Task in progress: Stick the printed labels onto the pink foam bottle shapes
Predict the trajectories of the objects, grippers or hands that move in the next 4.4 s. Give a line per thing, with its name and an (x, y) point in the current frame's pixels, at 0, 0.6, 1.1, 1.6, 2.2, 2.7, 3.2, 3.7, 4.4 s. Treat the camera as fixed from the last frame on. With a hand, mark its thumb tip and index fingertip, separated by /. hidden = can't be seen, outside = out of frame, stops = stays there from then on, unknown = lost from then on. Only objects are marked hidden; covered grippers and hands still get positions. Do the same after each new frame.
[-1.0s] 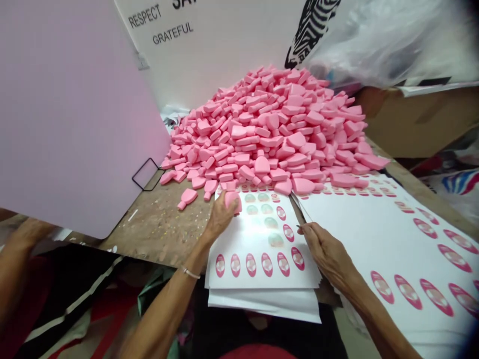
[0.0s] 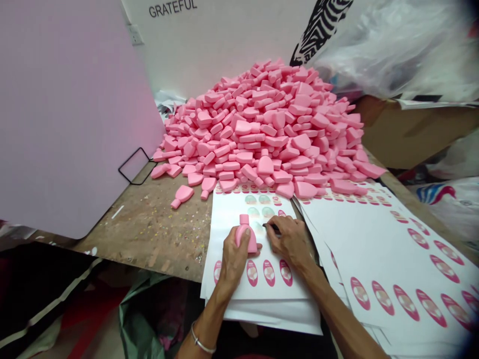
black tweezers: (271, 226) (289, 226) (274, 244) (272, 245) (284, 226) (306, 201) (325, 215) (297, 239) (293, 245)
pink foam bottle: (307, 189) (307, 189) (307, 189) (307, 189) (307, 189) (307, 189) (300, 214) (263, 253) (264, 253)
pale green round label: (257, 227) (264, 223) (246, 243) (243, 244) (245, 247) hidden hidden hidden hidden
left hand: (250, 227)/(250, 230) (239, 225)/(247, 228) (227, 227)/(250, 228) (224, 228)/(248, 229) (257, 250)/(255, 238) unknown
right hand: (269, 225)/(269, 227) (272, 221)/(276, 223) (257, 240)/(252, 234) (254, 240)/(252, 234) (262, 235)/(267, 215) (299, 206)/(298, 197) (316, 223)/(315, 222) (295, 237)/(294, 237) (289, 245)/(289, 248)

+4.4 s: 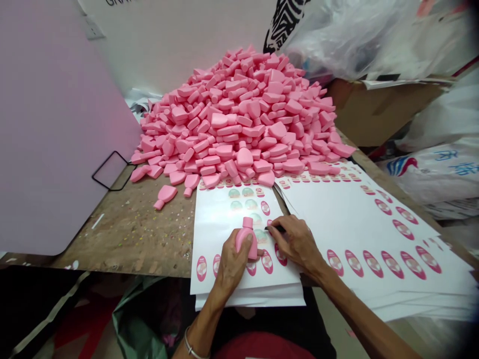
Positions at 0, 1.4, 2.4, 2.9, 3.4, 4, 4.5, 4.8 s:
black tweezers: (275, 228) (288, 232) (260, 236) (263, 212) (268, 182) (265, 178) (275, 226) (269, 215)
pink foam bottle: (247, 240) hidden (236, 237) (198, 300) hidden hidden hidden hidden
pink foam bottle: (266, 178) (266, 178) (266, 178) (266, 178) (266, 178) (252, 187) (242, 239) (244, 223)
pale green round label: (261, 236) (262, 231) (237, 240) (197, 304) hidden hidden hidden hidden
right hand: (270, 229)/(272, 232) (269, 227)/(268, 219) (249, 235)/(255, 222) (250, 217)/(254, 204) (261, 186)/(268, 184) (254, 183)/(260, 187) (272, 223)/(271, 225) (268, 215)/(268, 215)

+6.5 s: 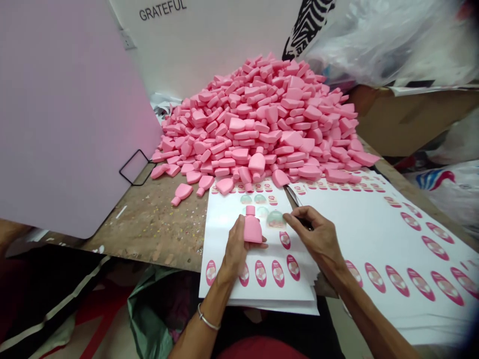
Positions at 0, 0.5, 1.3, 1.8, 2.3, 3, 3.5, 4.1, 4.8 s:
black tweezers: (304, 222) (284, 232) (281, 231) (269, 210) (286, 180) (276, 206) (275, 208) (285, 216) (277, 217)
pink foam bottle: (252, 227) (254, 231) (251, 230) (245, 253) hidden hidden hidden hidden hidden
pink foam bottle: (280, 177) (280, 177) (280, 177) (280, 177) (277, 183) (254, 215) (255, 215) (252, 217) (253, 218)
pale green round label: (275, 219) (256, 233) (253, 232) (245, 253) hidden hidden hidden hidden hidden
pale green round label: (263, 211) (263, 211) (263, 211) (263, 211) (263, 211) (263, 211) (263, 211) (259, 217) (254, 220)
left hand: (243, 216)/(255, 221) (239, 217)/(259, 218) (241, 219)/(259, 218) (255, 261)/(255, 249) unknown
right hand: (283, 217)/(286, 217) (266, 226)/(263, 222) (262, 225)/(260, 221) (256, 223)/(263, 198) (268, 189)/(281, 185) (274, 205)/(274, 207) (270, 208)/(273, 209) (270, 212)/(268, 205) (262, 215)/(264, 209)

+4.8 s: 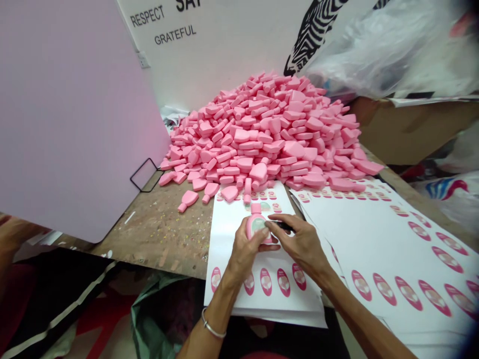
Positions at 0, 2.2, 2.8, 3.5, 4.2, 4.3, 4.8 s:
black tweezers: (281, 225) (316, 207) (277, 200) (265, 216) stops
pink foam bottle: hidden hidden (261, 204) (239, 225) stops
right hand: (267, 223)/(268, 217) (301, 205)/(296, 208) (276, 204)/(273, 203) (263, 216)/(263, 217) (262, 217)/(263, 220) (262, 217)/(263, 220) (257, 218)/(263, 220)

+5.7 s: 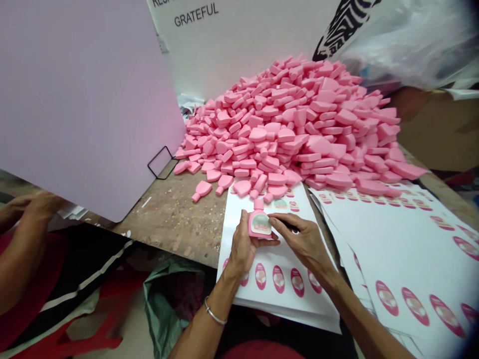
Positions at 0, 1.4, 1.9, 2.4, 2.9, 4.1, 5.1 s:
black tweezers: (289, 225) (289, 187) (268, 202) (296, 194) (295, 202) (308, 202) (298, 221)
pink foam bottle: (276, 191) (275, 192) (262, 209) (260, 215) (268, 207) (265, 211) (265, 217)
pale green round label: (280, 203) (280, 203) (280, 203) (280, 203) (280, 203) (286, 201) (267, 219)
right hand: (272, 221)/(267, 216) (278, 188)/(284, 187) (263, 217)/(266, 200) (290, 195)/(288, 197) (292, 201)/(291, 203) (293, 199)/(292, 199) (277, 215)/(272, 211)

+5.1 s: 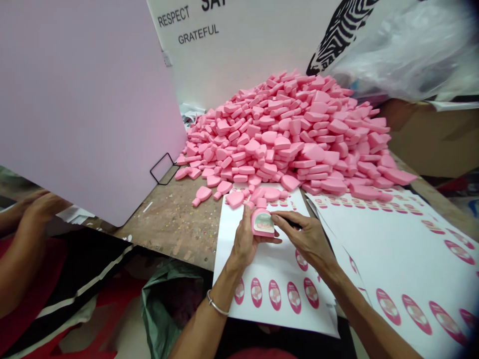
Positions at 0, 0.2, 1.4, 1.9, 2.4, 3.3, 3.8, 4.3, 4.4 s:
black tweezers: (293, 223) (292, 224) (290, 197) (272, 220) (270, 205) (270, 207) (284, 204) (278, 217) (278, 218)
pink foam bottle: (272, 194) (272, 194) (273, 197) (245, 237) (250, 214) (250, 214) (249, 213) (252, 216) (253, 216)
pale green round label: (262, 210) (262, 210) (262, 210) hidden hidden hidden (266, 205) (255, 218) (256, 218)
left hand: (248, 204)/(271, 213) (252, 205)/(272, 215) (197, 326)/(198, 312) (255, 232)/(254, 235) (255, 204)/(253, 207) (253, 206)/(253, 207) (247, 203)/(253, 204) (239, 204)/(260, 211) (240, 203)/(261, 211)
right hand: (273, 218)/(269, 214) (273, 218)/(269, 214) (282, 200)/(287, 198) (262, 223)/(257, 223) (267, 204)/(269, 206) (265, 207)/(268, 208) (270, 200)/(270, 202) (262, 214)/(259, 210) (262, 214)/(260, 211)

